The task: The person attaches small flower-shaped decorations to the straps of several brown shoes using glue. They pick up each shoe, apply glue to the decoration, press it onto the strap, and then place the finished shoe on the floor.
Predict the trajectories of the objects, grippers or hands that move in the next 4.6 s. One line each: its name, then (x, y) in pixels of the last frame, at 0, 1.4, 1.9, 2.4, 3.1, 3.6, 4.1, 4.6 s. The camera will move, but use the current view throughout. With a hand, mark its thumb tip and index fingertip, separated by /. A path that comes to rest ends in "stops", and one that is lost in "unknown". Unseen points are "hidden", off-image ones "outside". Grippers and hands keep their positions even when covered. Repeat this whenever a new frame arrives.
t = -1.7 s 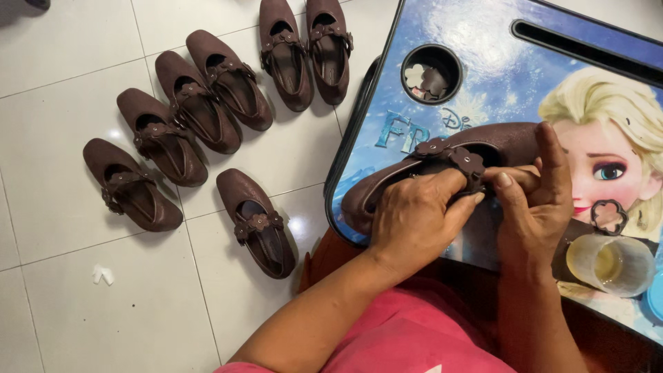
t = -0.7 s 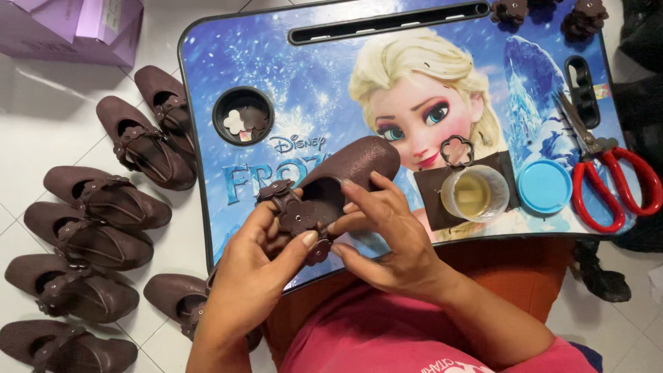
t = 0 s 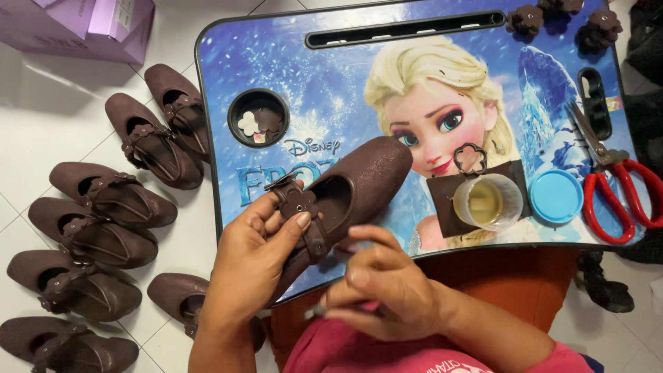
brown shoe with flower strap: (326, 207) (329, 205) (326, 209) (321, 223) stops
brown flower decoration: (315, 311) (323, 233) (325, 235) (327, 239) (328, 241) (326, 240) (335, 249) (336, 243)
left hand: (303, 216)/(306, 191) (318, 241)/(315, 197) (320, 238)/(308, 198) (340, 267)/(315, 264) (340, 251)/(319, 262) (337, 258)/(325, 266) (342, 269)/(319, 268) (336, 266)/(322, 262)
right hand: (331, 315)/(345, 275) (335, 240)/(365, 159) (330, 247)/(357, 165) (412, 268)/(438, 177) (383, 252)/(401, 169) (329, 251)/(338, 160) (339, 268)/(340, 168) (342, 264)/(353, 158)

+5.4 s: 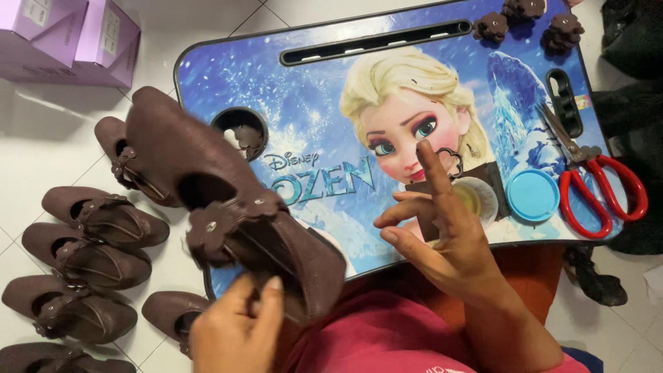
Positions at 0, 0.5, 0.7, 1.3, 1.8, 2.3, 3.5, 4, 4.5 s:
brown shoe with flower strap: (236, 207) (290, 211) (289, 209) (299, 180) stops
left hand: (278, 273)/(267, 276) (260, 259)/(255, 257) (248, 226)/(248, 206) (320, 193)/(317, 190) (320, 203)/(319, 204) (321, 206)/(316, 211) (311, 194)/(314, 186) (312, 189)/(317, 175) (312, 190)/(318, 177)
right hand: (383, 238)/(420, 148) (364, 239)/(396, 146) (371, 222)/(371, 146) (358, 185)/(364, 111) (317, 178)/(290, 144) (317, 189)/(293, 160) (329, 226)/(346, 146) (304, 164)/(320, 76) (311, 157)/(325, 69)

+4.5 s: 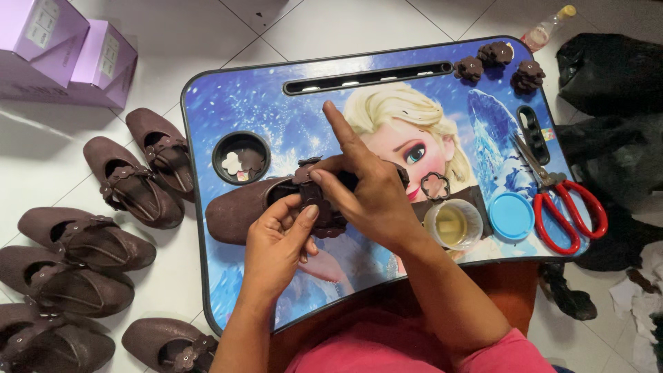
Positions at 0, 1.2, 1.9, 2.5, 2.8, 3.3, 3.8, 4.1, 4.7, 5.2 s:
brown shoe with flower strap: (302, 204) (313, 237) (327, 238) (326, 239) (326, 240) (326, 240) stops
left hand: (311, 211)/(316, 199) (299, 253)/(278, 218) (316, 218)/(317, 222) (319, 210)/(323, 220) (315, 205)/(322, 217) (316, 205)/(323, 215) (316, 205)/(324, 216) (325, 210)/(320, 206) (338, 223)/(308, 198) (325, 215)/(307, 192)
right hand: (315, 179)/(332, 101) (435, 270)/(457, 241) (444, 279)/(440, 255) (368, 236)/(348, 219) (364, 239)/(345, 221) (355, 237)/(338, 225) (422, 235)/(405, 203) (429, 229)/(419, 193) (422, 227)/(425, 192) (374, 248)/(383, 208)

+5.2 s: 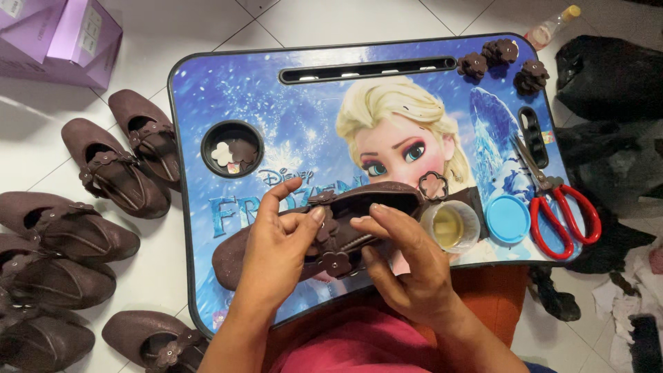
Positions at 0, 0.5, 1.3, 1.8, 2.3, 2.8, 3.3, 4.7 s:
brown shoe with flower strap: (323, 234) (319, 237) (307, 224) (304, 222) (304, 226) (230, 297) outside outside
left hand: (318, 212)/(301, 186) (325, 224)/(306, 194) (307, 215)/(287, 175) (322, 239)/(281, 184) (323, 230)/(279, 166) (131, 318)/(123, 238) outside outside
right hand: (369, 248)/(381, 209) (337, 219)/(321, 177) (345, 248)/(381, 187) (348, 265)/(386, 197) (329, 249)/(359, 172) (476, 243)/(562, 210) (385, 226)/(420, 189) (389, 235)/(388, 212)

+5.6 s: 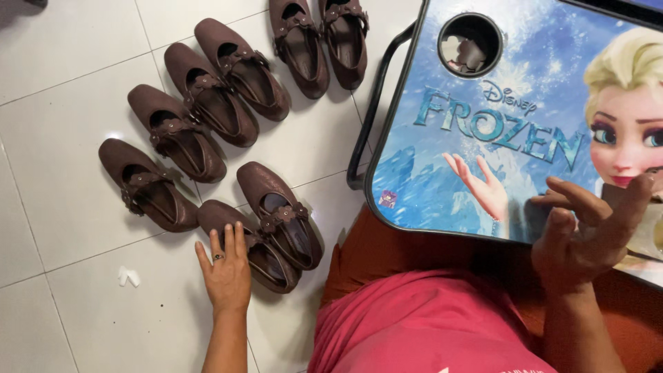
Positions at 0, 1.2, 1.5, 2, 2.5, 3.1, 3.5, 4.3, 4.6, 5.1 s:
round blue lid: outside outside outside outside outside outside outside outside (660, 234) (645, 235)
clear plastic glue cup: outside outside outside outside (659, 233) outside outside outside stops
left hand: (235, 254)/(236, 218) (335, 187)/(333, 156) (483, 226)/(506, 178) (570, 266)/(619, 167) (569, 255)/(621, 166) (578, 250)/(638, 167) (590, 243)/(643, 164) (602, 254)/outside (611, 261)/outside (617, 263)/outside
right hand: (564, 217)/(639, 194) outside/(638, 236) outside outside outside outside (621, 257)/(660, 237) (608, 267)/outside (601, 244)/outside (622, 264)/(652, 234)

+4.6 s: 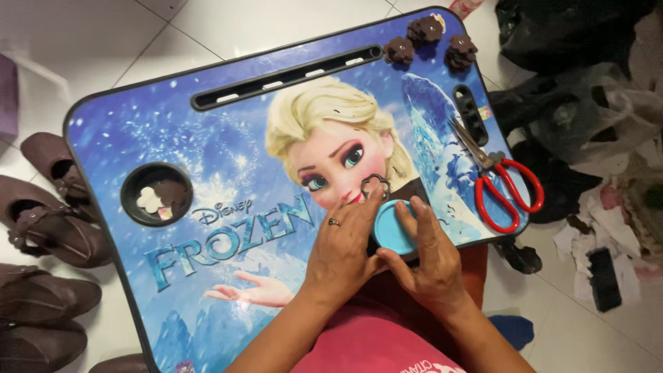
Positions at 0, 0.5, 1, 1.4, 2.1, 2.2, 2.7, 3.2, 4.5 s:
left hand: (395, 256)/(380, 184) (397, 258)/(392, 197) (387, 256)/(386, 200) stops
right hand: (383, 248)/(427, 204) (400, 256)/(403, 219) (388, 253)/(403, 224) (391, 254)/(411, 244) (394, 267)/(380, 241) (381, 266)/(403, 256) (406, 259)/(414, 245) (445, 240)/(415, 224) (430, 266)/(409, 255)

